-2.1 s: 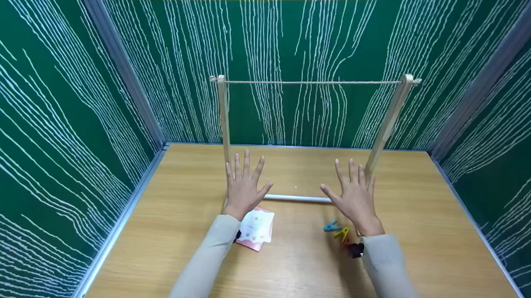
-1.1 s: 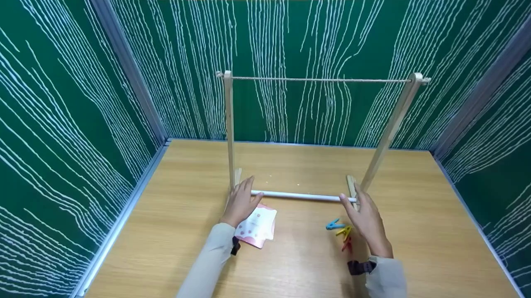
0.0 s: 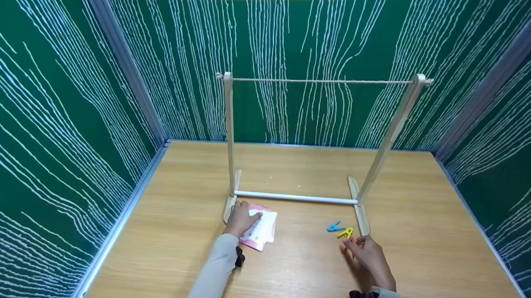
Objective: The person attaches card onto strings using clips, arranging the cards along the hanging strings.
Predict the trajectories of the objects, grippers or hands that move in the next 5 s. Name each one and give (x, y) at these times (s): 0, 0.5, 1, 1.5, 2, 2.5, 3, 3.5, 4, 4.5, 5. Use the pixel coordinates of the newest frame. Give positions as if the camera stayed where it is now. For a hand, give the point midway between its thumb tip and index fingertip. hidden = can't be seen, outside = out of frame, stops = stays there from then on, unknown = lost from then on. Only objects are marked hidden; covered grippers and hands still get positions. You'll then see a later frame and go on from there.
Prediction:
white and pink strawberry card: (258, 228) (258, 228) (260, 227) (261, 228) (261, 228) (261, 227) (261, 223) (268, 219) (284, 208) (301, 193) (318, 177)
red clothespin: (350, 245) (350, 244) (351, 243) (351, 244) (352, 244) (357, 242) (359, 242) (362, 233) (363, 218) (361, 200) (366, 175)
left hand: (266, 209) (266, 212) (266, 213) (266, 213) (266, 213) (266, 211) (265, 202) (274, 198) (287, 191) (301, 178) (315, 164)
right hand: (361, 239) (357, 244) (358, 247) (360, 247) (362, 247) (366, 243) (370, 236) (373, 224) (376, 211) (373, 194) (379, 169)

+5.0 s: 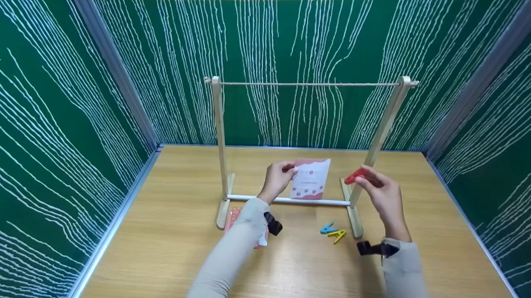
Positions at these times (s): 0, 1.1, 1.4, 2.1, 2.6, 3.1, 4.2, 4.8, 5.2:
white and pink strawberry card: (309, 179) (334, 135) (339, 121) (346, 113) (348, 112) stops
red clothespin: (356, 175) (364, 119) (369, 107) (378, 89) (378, 84) (377, 81) (373, 81) (365, 83) (366, 85)
left hand: (308, 166) (330, 121) (334, 108) (341, 98) (345, 96) (347, 97) stops
right hand: (369, 170) (380, 115) (386, 102) (399, 83) (397, 77) (397, 70) (392, 65) (381, 70) (381, 72)

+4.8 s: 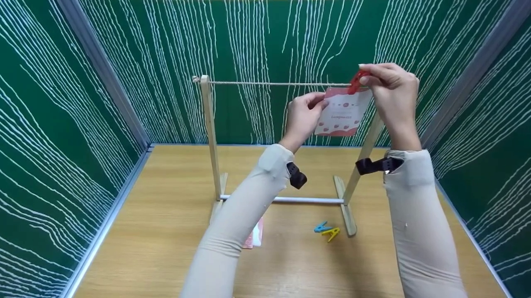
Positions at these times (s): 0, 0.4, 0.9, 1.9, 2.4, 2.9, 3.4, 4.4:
left hand: (339, 96) (341, 97) (341, 98) (319, 104) (298, 118) (281, 137) (270, 161) (254, 197)
right hand: (373, 68) (373, 70) (372, 73) (384, 87) (381, 109) (375, 135) (366, 160) (354, 208)

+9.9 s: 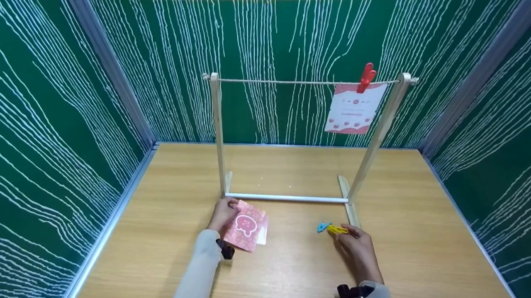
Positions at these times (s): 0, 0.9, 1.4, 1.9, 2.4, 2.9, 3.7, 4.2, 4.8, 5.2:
red bear card: (246, 225) (261, 217) (268, 202) (275, 188) (282, 173) (291, 157) (303, 132) (307, 122) (311, 111) (312, 108)
yellow clothespin: (337, 229) (335, 224) (333, 215) (331, 200) (323, 183) (326, 162) (328, 129) (334, 111) (337, 92) (338, 84)
left hand: (249, 206) (263, 197) (268, 186) (273, 174) (278, 158) (286, 144) (299, 118) (303, 107) (307, 95) (307, 92)
right hand: (349, 229) (350, 217) (348, 210) (346, 194) (338, 178) (341, 158) (346, 125) (352, 105) (357, 84) (359, 75)

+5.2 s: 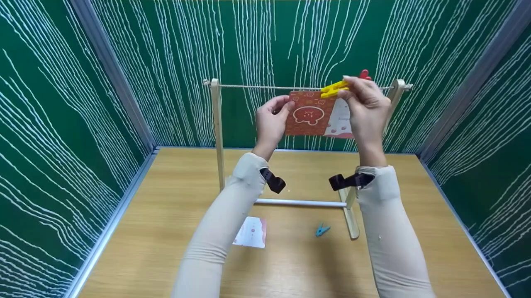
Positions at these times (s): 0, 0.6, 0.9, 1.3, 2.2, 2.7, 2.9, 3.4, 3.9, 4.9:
yellow clothespin: (334, 89) (329, 83) (325, 84) (323, 86) (317, 90) (317, 92) (317, 91) (318, 87) stops
left hand: (304, 98) (304, 97) (304, 98) (305, 98) (305, 100) (301, 101) (300, 101) (294, 102) (283, 108) (266, 142)
right hand: (353, 81) (348, 73) (343, 72) (340, 73) (331, 78) (330, 81) (331, 81) (336, 78) (344, 89) (346, 138)

